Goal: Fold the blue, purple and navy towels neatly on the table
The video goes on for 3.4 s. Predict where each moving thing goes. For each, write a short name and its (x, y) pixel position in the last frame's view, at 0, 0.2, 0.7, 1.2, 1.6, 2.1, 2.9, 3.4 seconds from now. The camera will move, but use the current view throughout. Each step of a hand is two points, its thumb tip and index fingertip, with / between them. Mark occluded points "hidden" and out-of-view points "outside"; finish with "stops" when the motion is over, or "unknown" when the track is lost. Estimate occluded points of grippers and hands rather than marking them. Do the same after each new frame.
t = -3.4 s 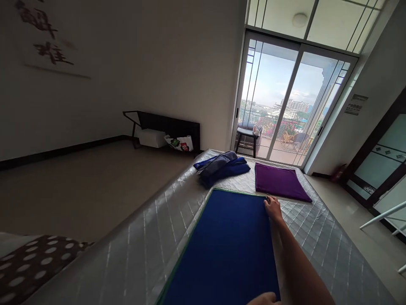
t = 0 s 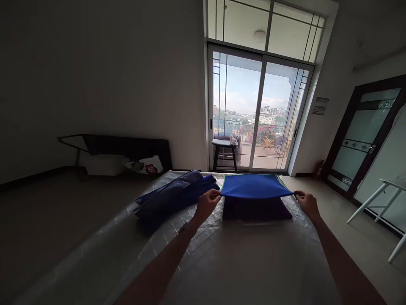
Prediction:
blue towel with green trim: (254, 186) (254, 197) (253, 199) (252, 200) stops
navy towel with white tag: (170, 191) (170, 191) (170, 191) (174, 188) (167, 183) (181, 186) hidden hidden
left hand: (220, 195)/(220, 194) (219, 216)/(221, 214) (218, 217)/(220, 217) (161, 204)/(152, 195) (151, 189)/(147, 184) (162, 181)/(167, 178) unknown
right hand: (293, 186)/(293, 184) (288, 201)/(290, 197) (292, 215)/(289, 214) stops

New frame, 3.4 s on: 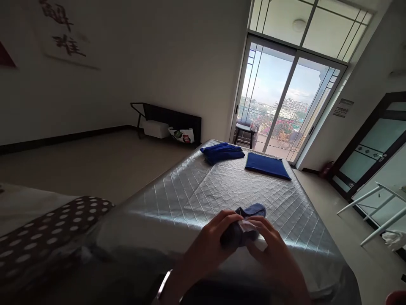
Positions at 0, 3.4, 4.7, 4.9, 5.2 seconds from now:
navy towel with white tag: (243, 227) (244, 164) (234, 191) (235, 197) (235, 195)
left hand: (236, 237)/(245, 220) (185, 161)/(180, 168) (195, 167)/(196, 167) (198, 168)/(199, 169) (197, 169)/(200, 169)
right hand: (247, 239)/(241, 225) (313, 192)/(312, 193) (292, 191)/(290, 194) (287, 189)/(288, 191) (290, 190)/(290, 191)

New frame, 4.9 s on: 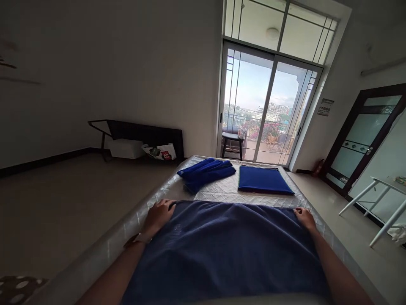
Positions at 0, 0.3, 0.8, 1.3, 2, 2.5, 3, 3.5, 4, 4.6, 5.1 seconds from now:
navy towel with white tag: (232, 250) (231, 245) (234, 243) (223, 245) stops
left hand: (174, 202)/(177, 201) (174, 204)/(179, 200) (184, 208)/(186, 201) (189, 208)/(189, 199) (188, 208)/(187, 198) (188, 207)/(189, 198) (196, 211)/(197, 201) stops
right hand: (293, 207)/(294, 208) (297, 207)/(297, 207) (299, 208)/(296, 207) (276, 201)/(272, 198) (221, 215)/(222, 207) (234, 214)/(232, 206) (243, 215)/(243, 207) (279, 214)/(278, 206) (250, 215)/(251, 205) (287, 212)/(285, 205) unknown

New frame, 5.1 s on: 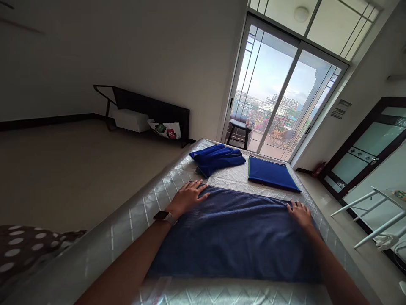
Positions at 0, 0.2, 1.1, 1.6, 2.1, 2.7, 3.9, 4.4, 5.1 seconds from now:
navy towel with white tag: (240, 233) (240, 233) (240, 233) (240, 233) (240, 233) (240, 233) (240, 233) (240, 233) (248, 235)
left hand: (209, 194)/(208, 185) (208, 196)/(207, 185) (210, 194)/(206, 183) (209, 194)/(205, 182) (208, 193)/(204, 182) (206, 194)/(202, 182) (206, 192)/(204, 182) (208, 223)/(210, 207) (179, 237)/(189, 220)

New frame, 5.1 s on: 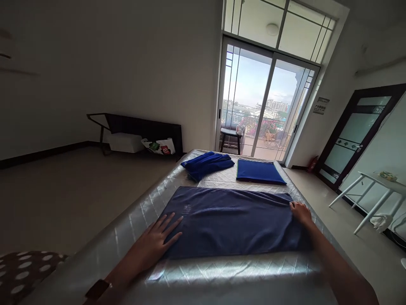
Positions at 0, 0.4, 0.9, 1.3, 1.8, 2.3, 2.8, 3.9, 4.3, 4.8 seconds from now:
navy towel with white tag: (232, 221) (232, 222) (232, 219) (235, 220) (230, 215) (212, 222) (195, 227) (202, 220) (201, 206) (270, 215)
left hand: (174, 234)/(183, 220) (169, 238)/(177, 222) (275, 243)/(271, 236) (310, 244)/(310, 246) (275, 224)/(274, 226) (171, 236)/(172, 228) (133, 260)/(141, 252) (135, 251)/(147, 244) (132, 200)/(140, 196) (211, 172)/(216, 176)
right hand: (290, 202)/(289, 202) (286, 193)/(286, 193) (286, 194)/(286, 195) (285, 194)/(285, 194) (278, 183)/(279, 188) (206, 164)/(207, 169) (182, 187)/(178, 186) (199, 171)/(194, 172) (244, 154)/(241, 154) (311, 145)/(311, 143)

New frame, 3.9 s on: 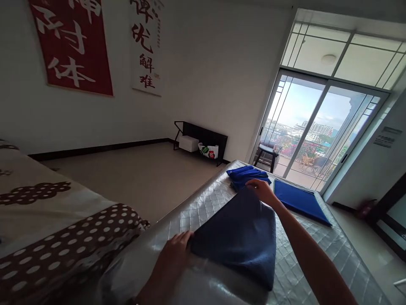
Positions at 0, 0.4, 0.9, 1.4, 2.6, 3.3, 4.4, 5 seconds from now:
navy towel with white tag: (241, 234) (250, 222) (334, 262) (311, 250) (266, 241) (273, 249) (266, 236) (261, 242)
left hand: (189, 240)/(196, 238) (211, 200)/(212, 197) (296, 203)/(287, 203) (274, 240)/(277, 245) (229, 244)/(227, 237) (229, 216)/(229, 210) (225, 240)/(226, 244) (211, 258)/(214, 260)
right hand: (248, 186)/(243, 185) (300, 182)/(295, 181) (398, 196)/(393, 192) (305, 178)/(301, 174) (308, 302)/(299, 288) (347, 285)/(333, 272) (306, 284)/(298, 284) outside/(295, 297)

